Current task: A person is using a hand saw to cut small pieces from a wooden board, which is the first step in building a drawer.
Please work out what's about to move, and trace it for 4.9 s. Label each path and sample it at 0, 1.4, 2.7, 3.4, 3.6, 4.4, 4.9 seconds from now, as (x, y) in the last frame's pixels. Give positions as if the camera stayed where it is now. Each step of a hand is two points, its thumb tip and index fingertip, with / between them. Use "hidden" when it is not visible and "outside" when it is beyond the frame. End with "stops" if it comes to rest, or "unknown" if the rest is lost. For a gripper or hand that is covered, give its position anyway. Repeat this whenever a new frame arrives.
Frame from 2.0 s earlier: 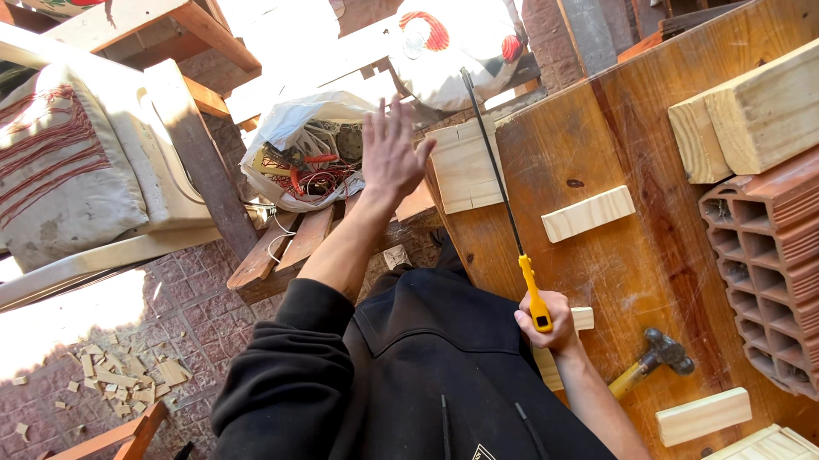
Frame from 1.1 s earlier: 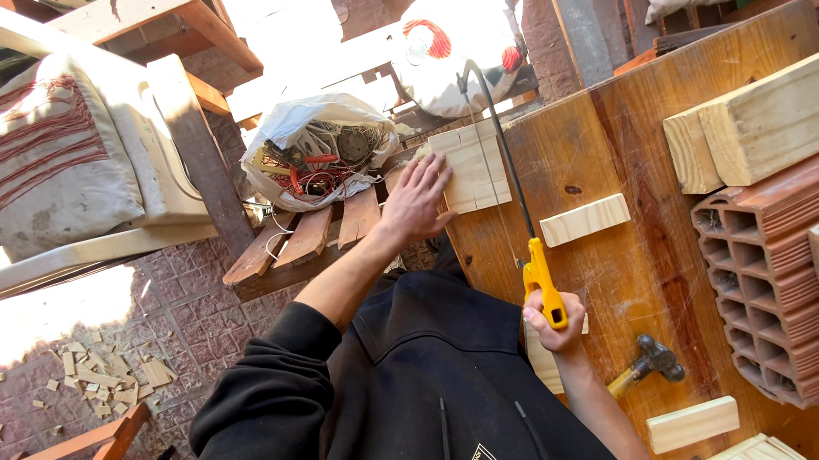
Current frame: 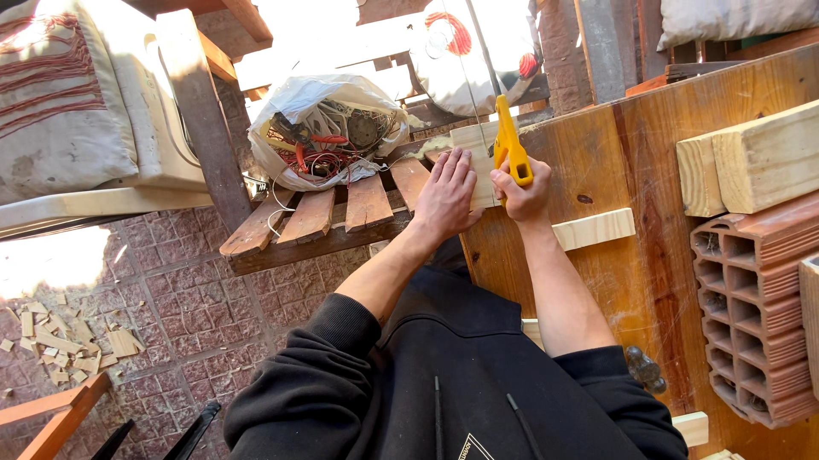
hacksaw with yellow handle: (502, 102) (507, 110) (502, 100) (508, 134) (499, 102) (507, 158) (526, 182)
right hand: (493, 166)/(497, 181) (489, 189)/(495, 204) (489, 168)/(497, 184) (496, 206)/(507, 226) (488, 180)/(498, 198) (498, 234)/(509, 249) (516, 259)/(521, 276)

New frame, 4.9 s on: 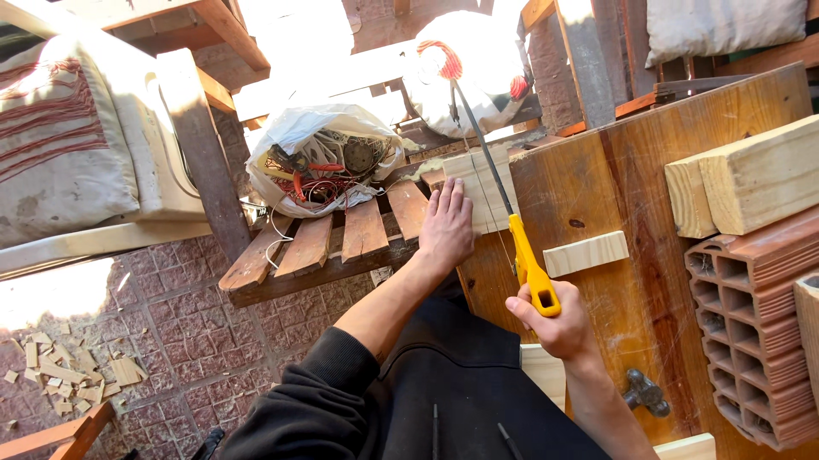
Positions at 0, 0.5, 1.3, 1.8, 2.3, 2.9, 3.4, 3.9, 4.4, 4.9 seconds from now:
hacksaw with yellow handle: (514, 217) (476, 109) (503, 188) (509, 213) (480, 126) (495, 173) (514, 238) (487, 177) (483, 133) (472, 123)
left hand: (480, 238)/(464, 203) (480, 239)/(464, 203) (465, 234)/(463, 195) (462, 227)/(472, 205) (460, 223)/(471, 203) (462, 230)/(473, 204) (460, 233)/(471, 207) (460, 228)/(471, 209) stops
right hand: (508, 294)/(514, 311) (471, 174)/(481, 195) (489, 258)/(496, 284) (501, 296)/(508, 315) (466, 189)/(479, 222) (483, 239)/(497, 264) (543, 326)/(513, 335) (494, 239)/(492, 273) (487, 191)/(488, 218) (472, 181)/(476, 209)

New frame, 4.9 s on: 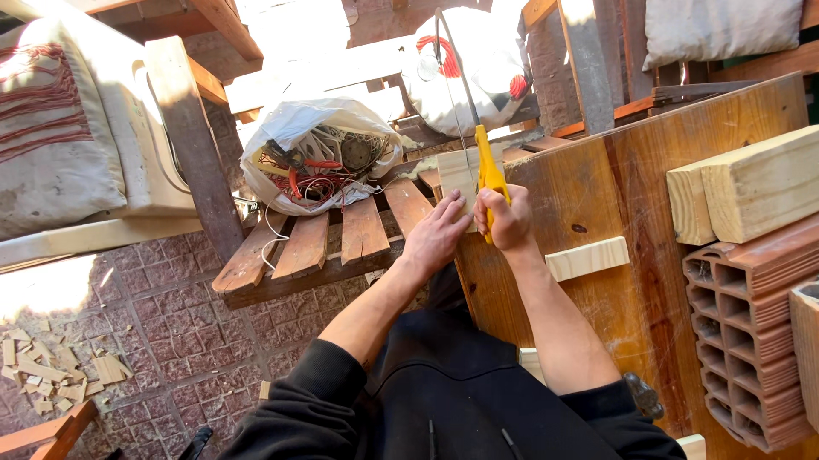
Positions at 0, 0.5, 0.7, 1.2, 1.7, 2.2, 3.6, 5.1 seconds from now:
hacksaw with yellow handle: (480, 129) (486, 119) (499, 162) (514, 235) (582, 272) (545, 327) (546, 331) (541, 246)
left hand: (464, 231)/(473, 218) (468, 228)/(471, 215) (471, 230)/(472, 216) (468, 238)/(465, 218) (466, 242)/(465, 219) (460, 244)/(466, 217) (467, 197)/(466, 153) (484, 249)/(462, 199)
right hand: (478, 188)/(481, 217) (483, 180)/(481, 206) (499, 225)/(497, 248) (510, 306)/(504, 320) (581, 374)/(568, 370) (551, 408)/(551, 412) (556, 402)/(550, 405) (548, 324)/(534, 329)

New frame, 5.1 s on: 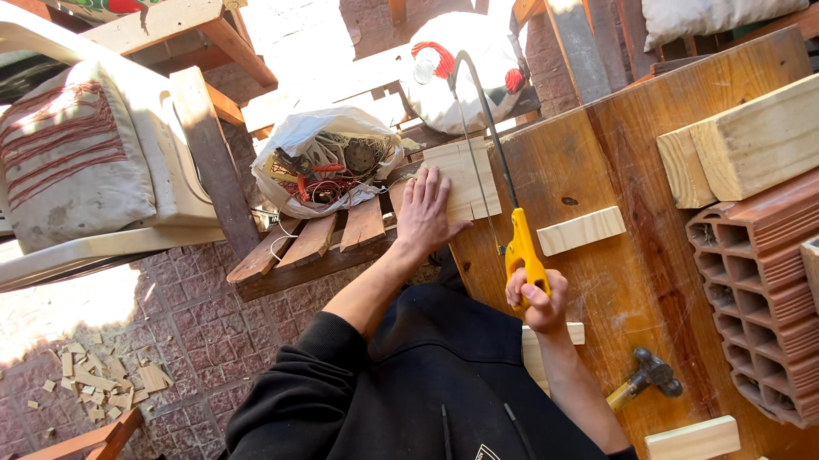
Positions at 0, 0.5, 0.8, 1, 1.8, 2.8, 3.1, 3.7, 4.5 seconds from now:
hacksaw with yellow handle: (517, 211) (496, 202) (483, 196) (472, 153) (490, 188) (487, 230) (501, 216) (496, 145) (468, 130)
left hand: (471, 225)/(446, 179) (473, 230)/(445, 167) (472, 228)/(447, 167) (471, 229)/(447, 168) (473, 226)/(448, 169) (474, 223)/(445, 167) stops
right hand: (529, 285)/(518, 295) (504, 271)/(495, 281) (488, 259)/(486, 274) (474, 216)/(476, 240) (493, 253)/(497, 274) (493, 303)/(494, 330) (511, 319)/(499, 308) (520, 224)/(509, 229) (492, 201)/(478, 210)

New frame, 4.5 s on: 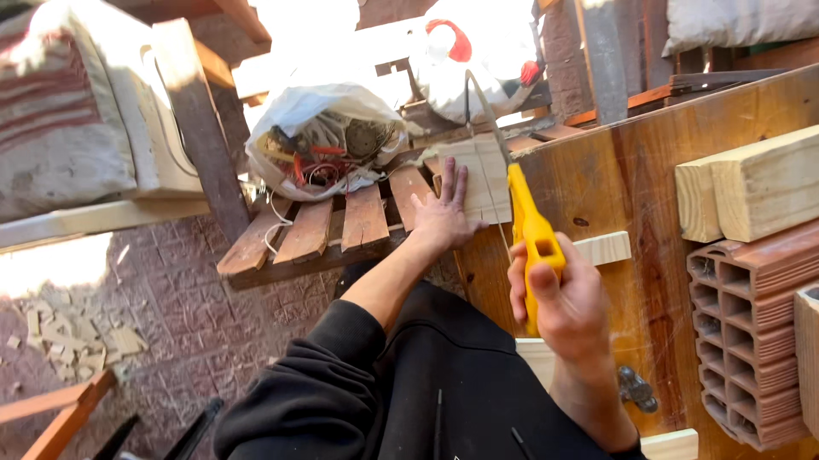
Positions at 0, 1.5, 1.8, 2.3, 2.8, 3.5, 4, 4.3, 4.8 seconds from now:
hacksaw with yellow handle: (514, 171) (535, 204) (505, 152) (520, 158) (506, 130) (523, 217) (513, 164) (517, 231) (508, 136)
right hand: (535, 259)/(510, 254) (599, 311)/(533, 299) (541, 234)/(495, 239) (503, 246)/(510, 248) (488, 197)/(492, 213) (497, 297)/(497, 316) (493, 236)/(497, 257) (499, 308)/(504, 323) (489, 203)/(494, 225)

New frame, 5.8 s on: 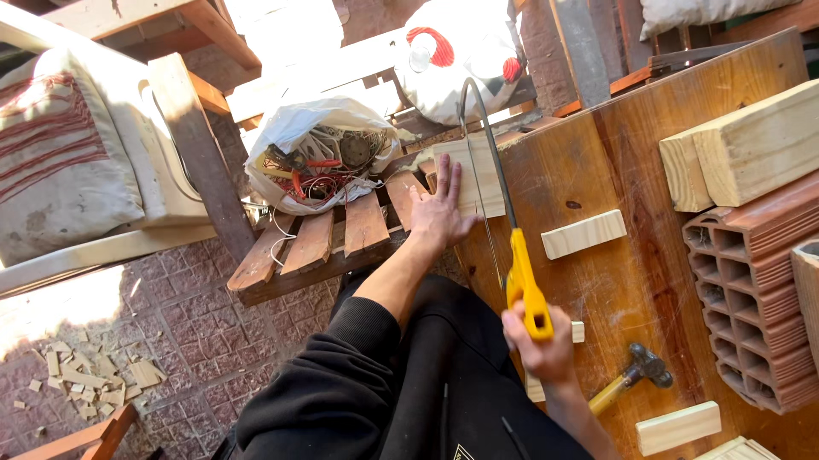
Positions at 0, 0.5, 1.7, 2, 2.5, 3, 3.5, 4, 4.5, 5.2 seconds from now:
hacksaw with yellow handle: (516, 231) (484, 115) (512, 226) (488, 124) (502, 149) (507, 180) (486, 89) (510, 192) (480, 102) (515, 212)
right hand: (508, 309)/(510, 333) (470, 182)/(474, 196) (501, 305)/(517, 327) (477, 193)/(485, 219) (493, 221)/(502, 245) (491, 255)/(502, 280) (472, 144)/(475, 160) (495, 272)/(505, 302) (469, 169)/(476, 191) (503, 289)/(513, 320)

